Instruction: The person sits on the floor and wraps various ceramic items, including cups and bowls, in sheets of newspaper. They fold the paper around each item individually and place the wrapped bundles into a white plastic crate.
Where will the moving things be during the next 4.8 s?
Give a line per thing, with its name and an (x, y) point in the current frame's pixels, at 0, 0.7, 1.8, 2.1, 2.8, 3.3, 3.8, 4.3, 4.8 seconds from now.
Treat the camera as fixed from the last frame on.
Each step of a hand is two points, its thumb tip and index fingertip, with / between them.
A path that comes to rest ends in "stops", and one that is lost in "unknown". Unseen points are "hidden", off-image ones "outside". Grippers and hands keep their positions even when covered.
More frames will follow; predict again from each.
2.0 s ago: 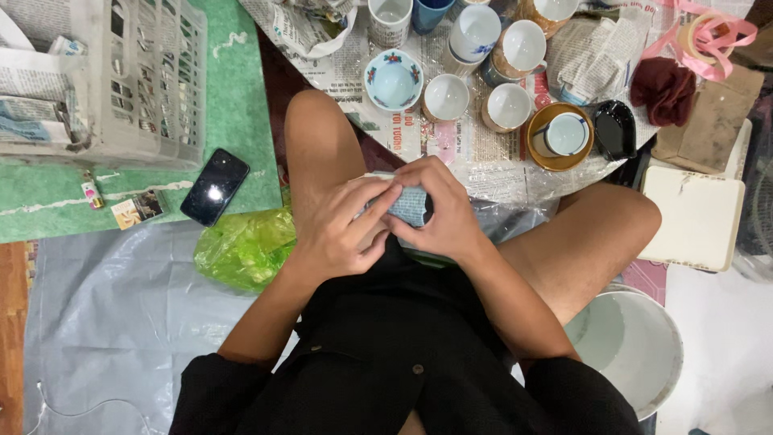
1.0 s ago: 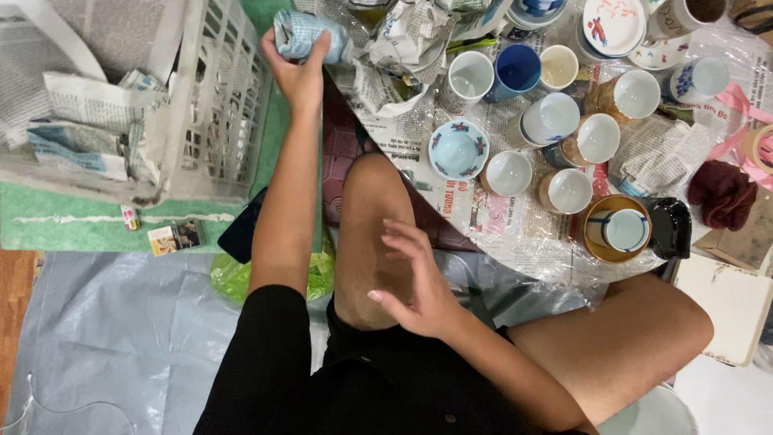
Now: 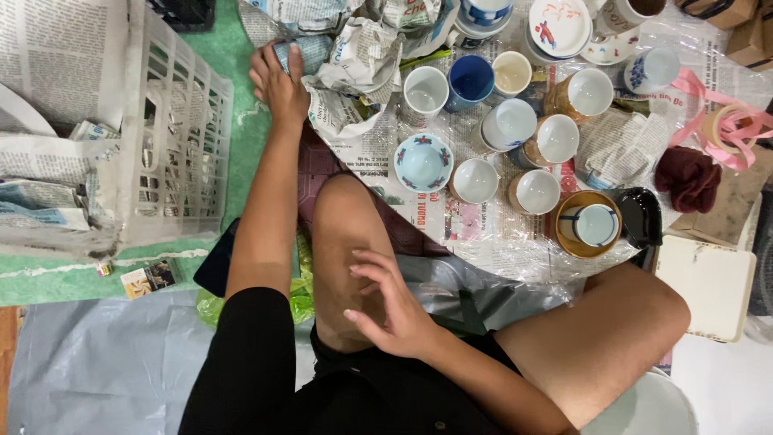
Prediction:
cup wrapped in blue-printed newspaper: (304, 54) (300, 73) stops
newspaper sheet with blue headline: hidden hidden (102, 232) (399, 342) (464, 268) (499, 257) (487, 253) (482, 310) (483, 279)
left hand: (294, 49)/(279, 42) (263, 244)/(265, 226) (61, 274)/(57, 286) (375, 344)/(383, 339) (440, 258)/(439, 257) (446, 267)/(447, 265) (436, 252)/(426, 256) (471, 293)/(466, 292) (458, 263)/(454, 264)
right hand: (350, 315)/(356, 267) (306, 351)/(301, 312) (306, 378)/(299, 341) (405, 332)/(410, 300) (495, 269)/(488, 266) (564, 260)/(569, 238) (547, 266)/(534, 256) (479, 291)/(478, 243) (487, 318)/(507, 295)

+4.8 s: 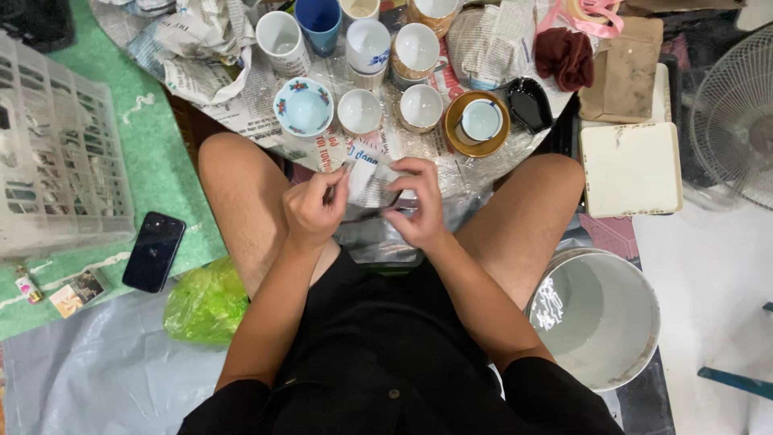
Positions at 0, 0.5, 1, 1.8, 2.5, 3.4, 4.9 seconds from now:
newspaper sheet with blue headline: (368, 178) (366, 183) (371, 181) (251, 192) (248, 235) (260, 228) (252, 240)
tan teacup with white interior: (359, 111) (359, 111) (359, 111) (359, 111) (359, 111) (371, 109) (240, 236)
left hand: (344, 173)/(338, 174) (346, 174)/(339, 174) (343, 169)/(337, 172) (177, 259)/(152, 257) (308, 237)/(282, 196) (303, 246)/(296, 217) (197, 265)/(174, 249)
right hand: (381, 212)/(394, 185) (360, 196)/(370, 155) (375, 190)/(395, 173) (355, 234)/(355, 220) (337, 252)/(323, 223) (382, 117)/(383, 118) (269, 260)/(254, 251)

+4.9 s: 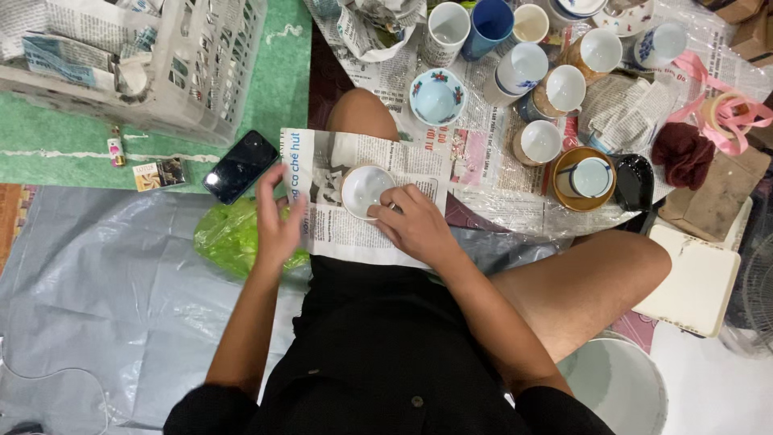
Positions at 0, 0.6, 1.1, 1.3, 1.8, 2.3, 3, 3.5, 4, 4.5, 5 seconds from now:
newspaper sheet with blue headline: (362, 199) (384, 190) (396, 203) (387, 207) (357, 209) (355, 218) (377, 216) (372, 222) (368, 225) (364, 218) (366, 204)
left hand: (300, 198)/(285, 173) (353, 213)/(354, 197) (357, 211)/(345, 188) (362, 208)/(346, 183) (347, 198)/(348, 149) (367, 184)/(380, 163) (369, 184)/(386, 170) (371, 191)/(389, 174) (368, 194)/(373, 168) (344, 249)/(331, 223) (364, 226)/(365, 233)
right hand: (374, 225)/(370, 211) (370, 224)/(374, 213) (425, 184)/(424, 172) (411, 193)/(408, 183) (361, 234)/(372, 190) (364, 228)/(375, 189) (404, 219)/(405, 218) (386, 234)/(381, 210) (381, 241)/(373, 195) (375, 236)/(367, 187) (378, 235)/(364, 189)

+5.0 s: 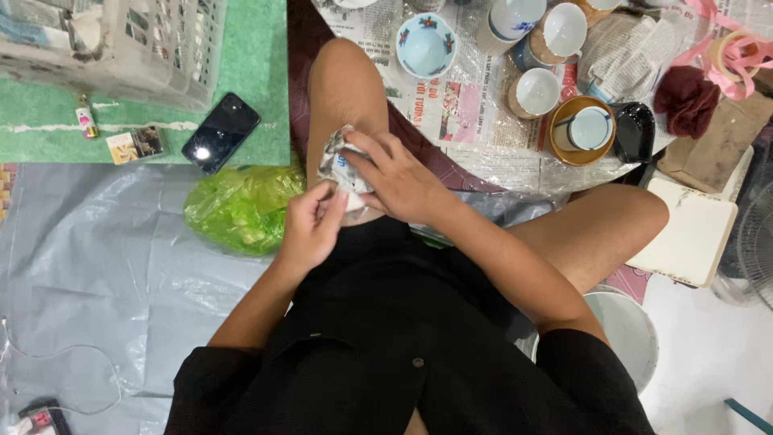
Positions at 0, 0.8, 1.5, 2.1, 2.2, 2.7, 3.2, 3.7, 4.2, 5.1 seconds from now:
newspaper sheet with blue headline: (348, 169) (355, 161) (361, 126) outside outside outside outside stops
left hand: (347, 193)/(350, 200) (348, 196)/(355, 181) (348, 161)/(357, 144) outside outside outside (418, 100)/(427, 73) (180, 109)/(168, 87) (123, 81)/(121, 62) (459, 170)/(484, 139)
right hand: (363, 202)/(345, 153) (367, 201)/(351, 143) (393, 189)/(406, 121) (460, 175)/(505, 115) (461, 170)/(503, 114) (456, 170)/(494, 121) (411, 184)/(422, 130) (322, 205)/(309, 157) (296, 209)/(284, 170) (500, 185)/(478, 132)

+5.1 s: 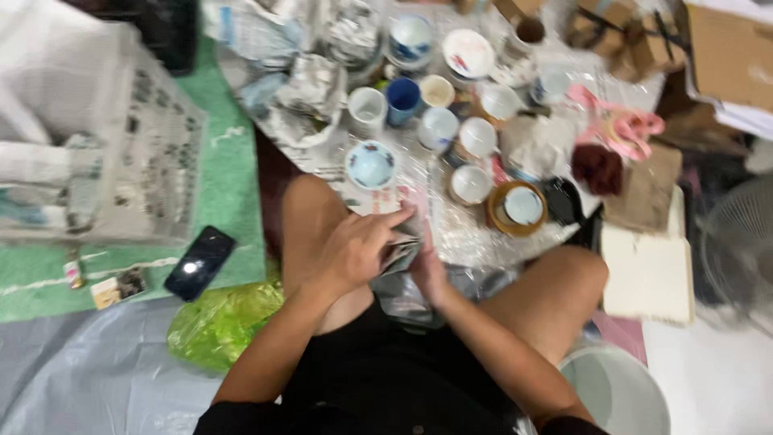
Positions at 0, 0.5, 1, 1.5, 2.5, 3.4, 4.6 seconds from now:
newspaper sheet with blue headline and banner: (402, 245) (442, 232) (437, 226) (420, 222) (433, 264) (433, 216) (440, 235)
left hand: (391, 246)/(404, 218) (421, 226)/(419, 221) (407, 218)/(404, 202) (409, 216)/(411, 203) (414, 252)/(417, 252) (415, 221)/(411, 224) (440, 264)/(452, 214)
right hand: (431, 252)/(409, 209) (469, 217)/(444, 206) (468, 221)/(448, 210) (455, 225)/(444, 210) (445, 229)/(437, 221) (409, 248)/(436, 226) (461, 235)/(444, 228)

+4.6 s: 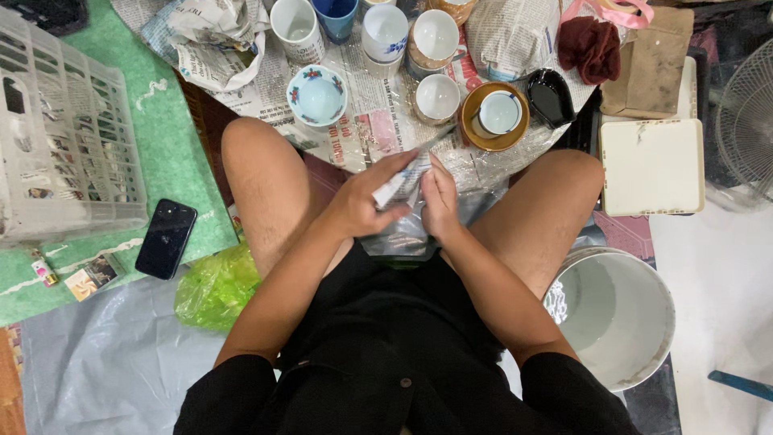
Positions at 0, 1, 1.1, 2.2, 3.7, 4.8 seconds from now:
newspaper sheet with blue headline and banner: (406, 179) (266, 243) (269, 245) (265, 246) (264, 231) (257, 272)
tan teacup with white interior: (436, 99) (436, 99) (436, 99) (358, 146) hidden hidden
left hand: (406, 214)/(409, 154) (186, 227)/(156, 215) (203, 226)/(136, 219) (317, 248)/(303, 210) (261, 285)/(233, 255) (259, 237)/(222, 199)
right hand: (432, 173)/(414, 167) (348, 201)/(355, 200) (342, 200)/(348, 198) (380, 164)/(380, 165) (276, 276)/(262, 265) (265, 287)/(255, 246)

